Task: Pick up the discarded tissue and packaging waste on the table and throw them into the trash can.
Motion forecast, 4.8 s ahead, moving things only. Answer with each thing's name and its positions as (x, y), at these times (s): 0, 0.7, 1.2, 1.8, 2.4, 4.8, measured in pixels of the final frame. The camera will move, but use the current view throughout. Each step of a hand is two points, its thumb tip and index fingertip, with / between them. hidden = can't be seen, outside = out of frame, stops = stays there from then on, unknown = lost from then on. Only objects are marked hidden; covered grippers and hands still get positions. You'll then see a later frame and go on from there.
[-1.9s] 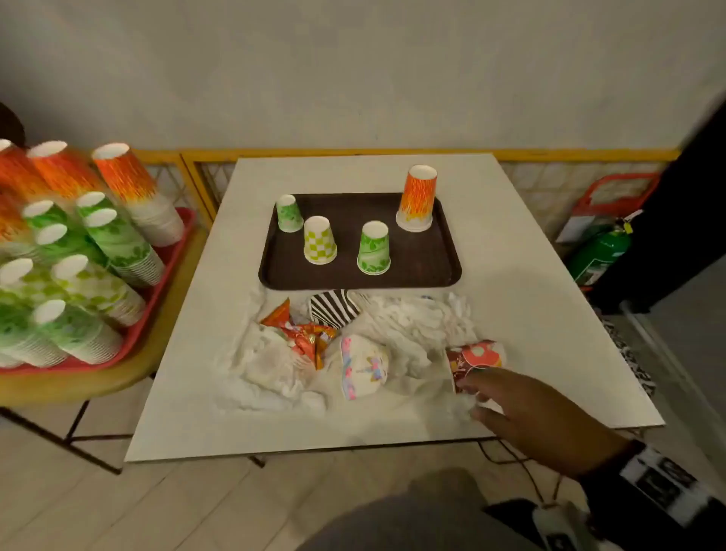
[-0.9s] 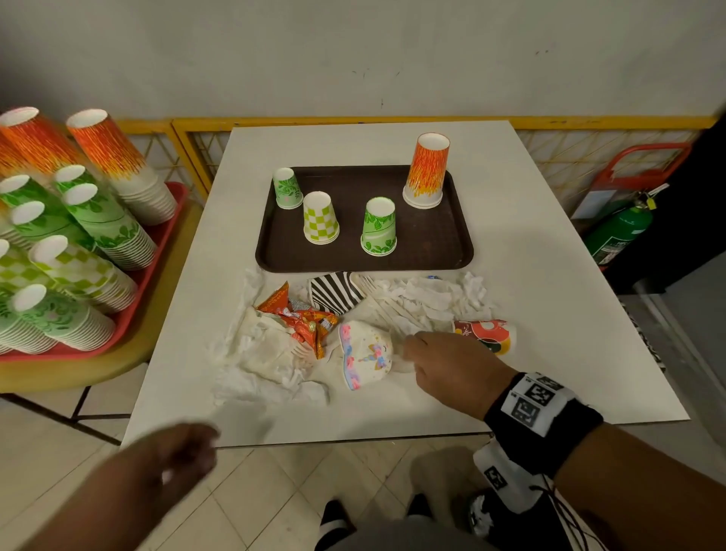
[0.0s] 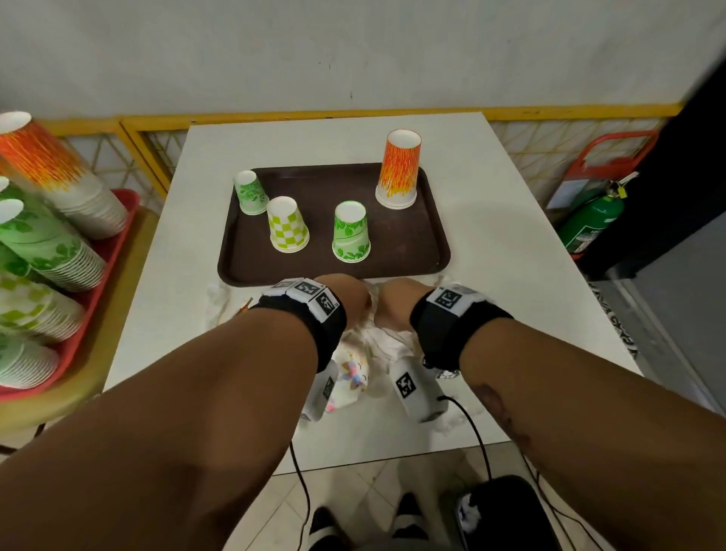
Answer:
white plastic fork with tissue scrap: (378, 275) (371, 284) (379, 268) (378, 368) (397, 269) hidden
white plastic utensil: hidden hidden hidden (302, 316) (301, 354) (550, 522)
left hand: (354, 307)/(355, 307) (354, 300)/(368, 298) (344, 300)/(359, 298) (287, 346)/(281, 338) (295, 370)/(305, 351) (535, 520)/(550, 526)
right hand: (375, 307)/(383, 306) (390, 308)/(400, 314) (392, 285)/(402, 301) (402, 374)/(401, 372) (396, 303)/(400, 303) outside

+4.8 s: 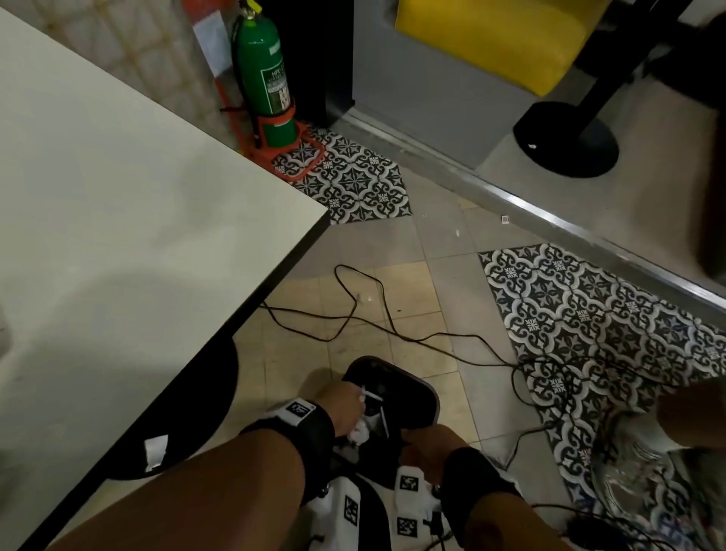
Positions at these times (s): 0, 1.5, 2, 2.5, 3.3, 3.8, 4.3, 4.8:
orange snack wrapper: hidden hidden outside outside hidden (291, 406) (370, 413) (349, 428)
crushed red printed paper cup: hidden outside hidden hidden hidden (450, 427) (404, 413) hidden
right hand: (401, 434)/(400, 437) outside outside outside (14, 177)/(12, 169) (421, 406)/(415, 416) (405, 395)/(394, 416) (445, 389)/(440, 389)

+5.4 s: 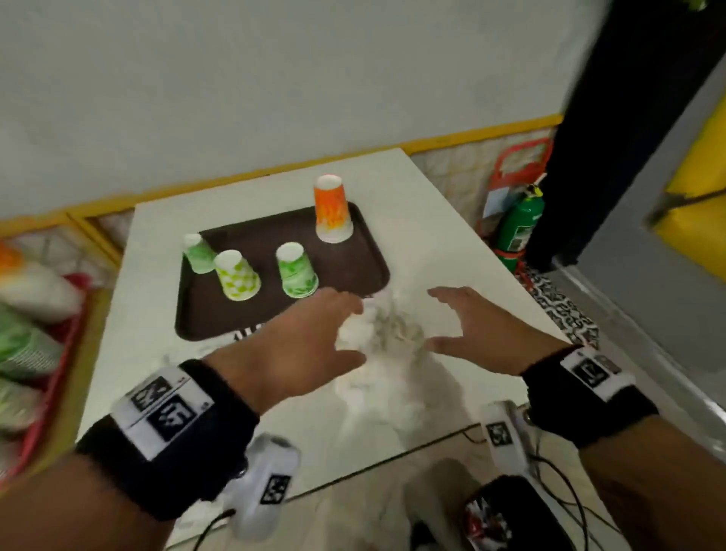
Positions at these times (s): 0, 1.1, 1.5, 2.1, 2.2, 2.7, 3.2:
crushed unicorn-print paper cup: (275, 390) (275, 390) (333, 324) (363, 356) (368, 362) (395, 391) hidden
large crumpled white tissue: (383, 335) (373, 331) (376, 337) (375, 355) (378, 350) (433, 334) (433, 339)
small white tissue wad: (391, 403) (391, 403) (391, 403) (391, 403) (391, 403) (402, 412) (423, 432)
left hand: (363, 359)/(362, 310) (327, 314)/(339, 298) (350, 319)/(339, 298) (344, 340)/(352, 329) (344, 337)/(353, 328) (411, 417)/(400, 384) (406, 409)/(420, 403)
right hand: (425, 341)/(428, 289) (374, 305)/(377, 315) (384, 334)/(381, 301) (394, 331)/(382, 327) (399, 324)/(387, 317) (470, 318)/(462, 311) (460, 339)/(453, 325)

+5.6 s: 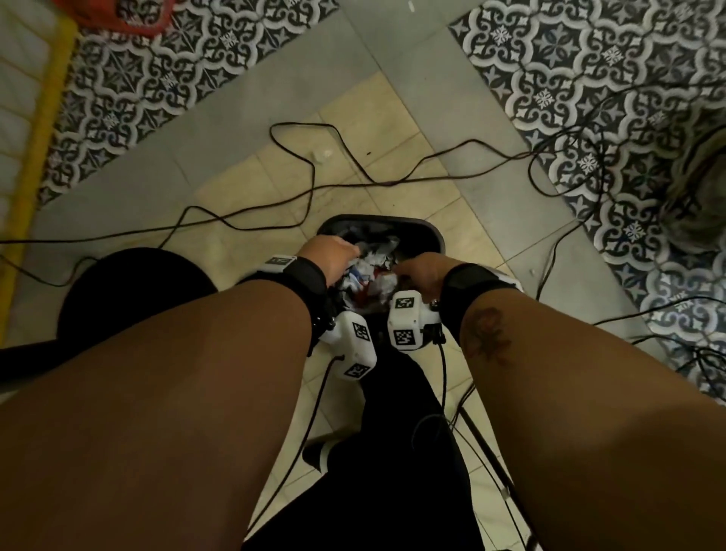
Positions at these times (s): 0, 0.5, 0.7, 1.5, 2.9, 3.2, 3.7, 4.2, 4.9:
large crumpled white tissue: (378, 270) (355, 286) (346, 292) (346, 292) (346, 292) (346, 292) (346, 292) (346, 292) hidden
left hand: (360, 251)/(355, 255) outside unknown
right hand: (392, 272)/(395, 275) (182, 14)/(147, 29) unknown

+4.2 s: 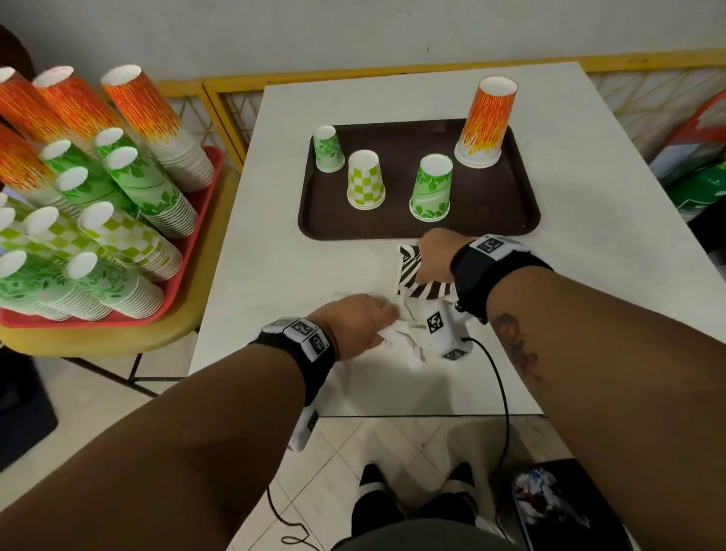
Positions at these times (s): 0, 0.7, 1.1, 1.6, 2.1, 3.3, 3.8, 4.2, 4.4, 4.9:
crushed zebra-striped paper cup: (420, 274) (602, 295) outside (560, 524) (546, 516) (534, 512) stops
crumpled white tissues with plastic fork: (403, 335) (575, 239) outside (573, 490) (563, 502) (546, 496) stops
left hand: (383, 336)/(389, 314) (583, 261)/(587, 273) outside (581, 509)/(566, 500) (592, 505)/(574, 497) (399, 314)/(407, 297) (460, 334)/(467, 318) (526, 349)/(534, 344) (582, 323)/(575, 328) outside
right hand: (419, 277)/(429, 266) (601, 294)/(595, 283) outside (586, 549)/(574, 545) (588, 540)/(580, 539) (576, 327)/(556, 294) (537, 334)/(528, 330) (552, 334)/(551, 347) (662, 377)/(647, 371) (720, 528)/(715, 527)

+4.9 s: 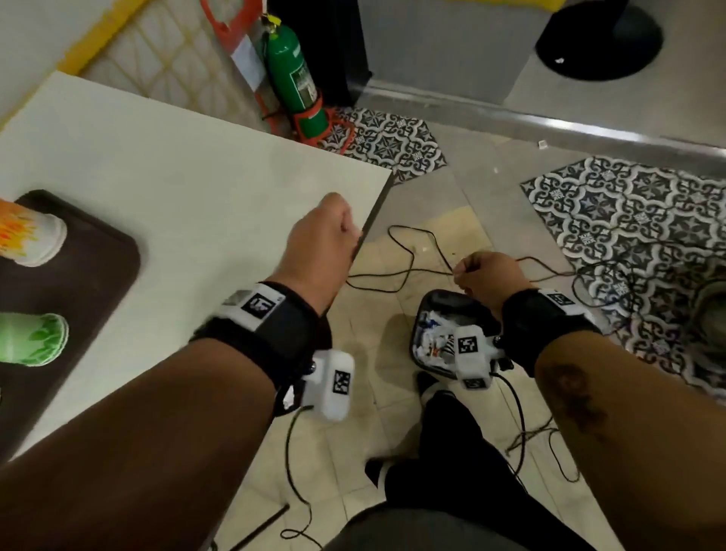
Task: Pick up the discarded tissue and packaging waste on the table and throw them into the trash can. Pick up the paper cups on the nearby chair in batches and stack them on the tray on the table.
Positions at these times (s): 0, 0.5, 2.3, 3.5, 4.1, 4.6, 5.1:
left hand: (345, 225)/(346, 231) (439, 324)/(433, 323) unknown
right hand: (456, 276)/(453, 279) (486, 342)/(488, 346) unknown

